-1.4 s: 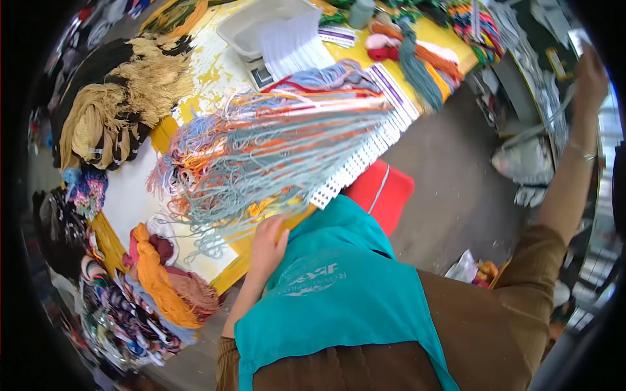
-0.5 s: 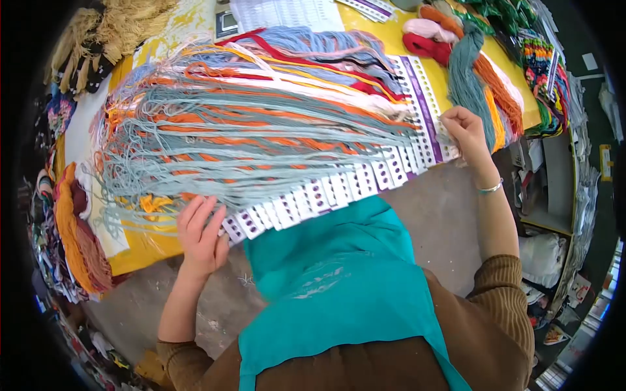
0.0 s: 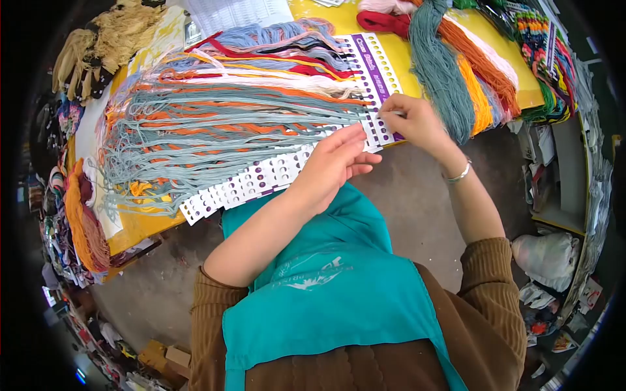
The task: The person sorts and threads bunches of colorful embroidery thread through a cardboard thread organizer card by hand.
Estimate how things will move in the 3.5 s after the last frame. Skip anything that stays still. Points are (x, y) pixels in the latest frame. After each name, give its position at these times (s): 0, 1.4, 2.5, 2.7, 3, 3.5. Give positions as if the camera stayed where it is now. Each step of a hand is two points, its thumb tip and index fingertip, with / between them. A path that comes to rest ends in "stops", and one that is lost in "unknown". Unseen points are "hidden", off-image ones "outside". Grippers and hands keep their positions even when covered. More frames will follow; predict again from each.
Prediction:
gray-blue thread strand: (379, 114) (377, 110) (373, 112) (372, 106) (376, 110) (369, 106)
left hand: (362, 139)/(369, 129) (368, 114)/(369, 118) (370, 116)/(375, 122) (368, 110)/(376, 121) (372, 125)/(376, 125) (353, 106)/(350, 114)
right hand: (385, 117)/(385, 115) (389, 118)/(386, 113) (370, 114)/(377, 109) (367, 106)/(375, 111) (371, 114)/(370, 108) (365, 106)/(368, 105)

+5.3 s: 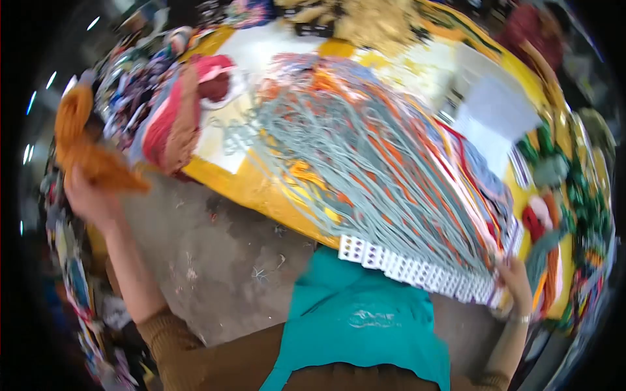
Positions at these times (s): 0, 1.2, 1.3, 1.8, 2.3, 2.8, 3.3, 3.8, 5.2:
orange thread skein: (83, 147) (356, 288) (344, 291) (348, 293) (352, 294) (353, 288) (335, 288) (275, 283) (251, 276)
left hand: (89, 167)/(79, 160) outside unknown
right hand: (499, 263)/(500, 270) (354, 295)/(353, 262) (346, 299)/(342, 270) unknown

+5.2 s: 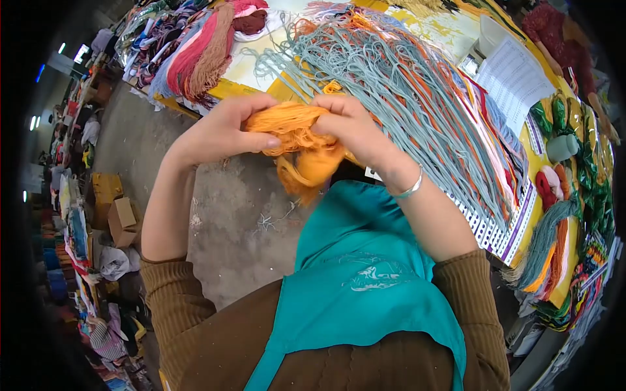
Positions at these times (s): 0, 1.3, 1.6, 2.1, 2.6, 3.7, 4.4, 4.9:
orange thread skein: (291, 132) (147, 138) (168, 100) (216, 162) (199, 146) (225, 111) (240, 114) (324, 162)
left hand: (279, 141)/(283, 123) (105, 127)/(173, 75) (184, 110)/(201, 43) (193, 195)/(255, 134) (153, 126)/(199, 77) (157, 42)/(168, 43) (197, 45)/(222, 22) (317, 151)/(334, 142)
right hand: (314, 126)/(300, 123) (246, 27)/(247, 15) (203, 112)/(192, 128) (205, 177)/(213, 181) (251, 190)/(244, 173) (396, 206)/(394, 167) (391, 196)/(393, 164) (395, 194)/(400, 163)

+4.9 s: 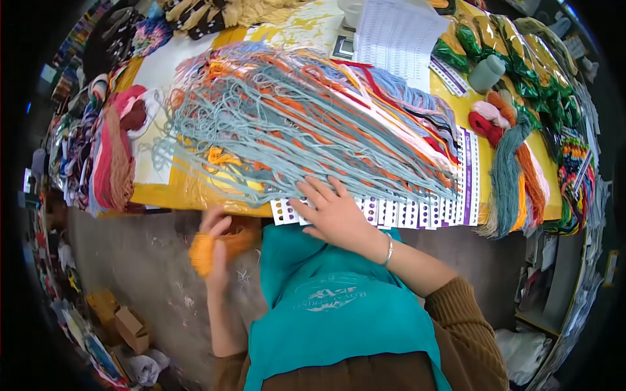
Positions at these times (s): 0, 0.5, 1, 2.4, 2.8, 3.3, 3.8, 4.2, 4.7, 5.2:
orange thread skein: (217, 248) (264, 236) (263, 222) (257, 228) (260, 228) (258, 225) (258, 225) (228, 247) (184, 277) (204, 276)
orange thread strand: hidden hidden hidden hidden (278, 208) (282, 208) (285, 208) (270, 226) (434, 113) (356, 204)
left hand: (207, 243)/(218, 225) (260, 225)/(280, 206) (268, 211)/(279, 194) (276, 219)/(276, 197) (265, 210)/(277, 194) (280, 220)/(281, 196) (278, 220)/(281, 199) (206, 234)/(204, 253) (125, 299)/(129, 303) (217, 254)/(224, 236)
right hand: (309, 230)/(296, 202) (285, 231)/(284, 219) (296, 208)/(294, 210) (297, 213)/(295, 216) (287, 221)/(288, 220) (290, 220)/(292, 222) (294, 215)/(295, 218) (297, 212)/(295, 227) (535, 50)/(529, 45) (281, 229)/(268, 211)

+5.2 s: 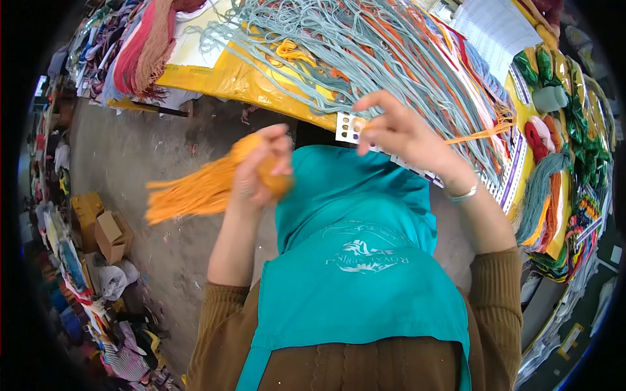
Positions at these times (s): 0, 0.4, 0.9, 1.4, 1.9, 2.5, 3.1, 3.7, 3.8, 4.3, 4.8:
orange thread skein: (235, 174) (302, 141) (297, 134) (310, 120) (287, 116) (310, 111) (245, 103) (237, 92) (248, 104) (297, 123) (297, 115)
orange thread strand: (465, 139) (441, 138) (445, 133) (447, 131) (444, 129) (443, 127) (321, 97) (292, 63) (287, 63) (283, 52) (283, 52)
left hand: (265, 148)/(279, 132) (325, 126)/(333, 126) (329, 126)/(335, 119) (341, 118)/(344, 118) (316, 114)/(316, 125) (343, 112)/(340, 126) (226, 44)/(217, 53) (215, 59)/(245, 48) (226, 71)/(263, 58) (307, 100)/(328, 83) (332, 109)/(330, 84)
right hand: (371, 136)/(359, 113) (347, 130)/(345, 126) (357, 116)/(357, 115) (358, 117)/(358, 117) (350, 120)/(355, 118) (342, 108)/(351, 111) (356, 122)/(354, 106) (352, 122)/(350, 108) (343, 117)/(342, 109) (346, 110)/(344, 109) (347, 116)/(346, 116)

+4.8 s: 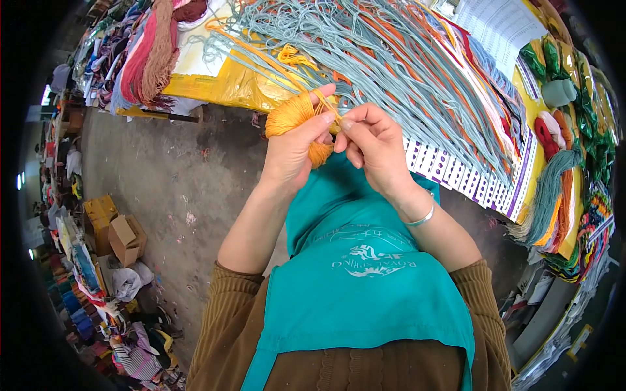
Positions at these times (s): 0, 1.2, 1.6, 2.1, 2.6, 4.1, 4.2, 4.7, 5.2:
orange thread skein: (296, 122) (308, 122) (273, 145) (192, 182) (277, 157) (310, 119) (316, 119) (313, 117) (332, 116)
orange thread strand: (331, 108) (343, 100) (377, 98) (556, 134) (470, 155) (461, 147) stops
left hand: (330, 116)/(329, 90) (317, 102)/(336, 89) (236, 106)/(240, 115) (118, 187)/(120, 173) (326, 147)/(336, 133) (339, 121)/(342, 121) (347, 120)/(351, 120) (345, 115)/(345, 123) (370, 119)/(365, 126)
right hand: (346, 121)/(345, 122) (355, 111)/(353, 114) (422, 71)/(412, 87) unknown

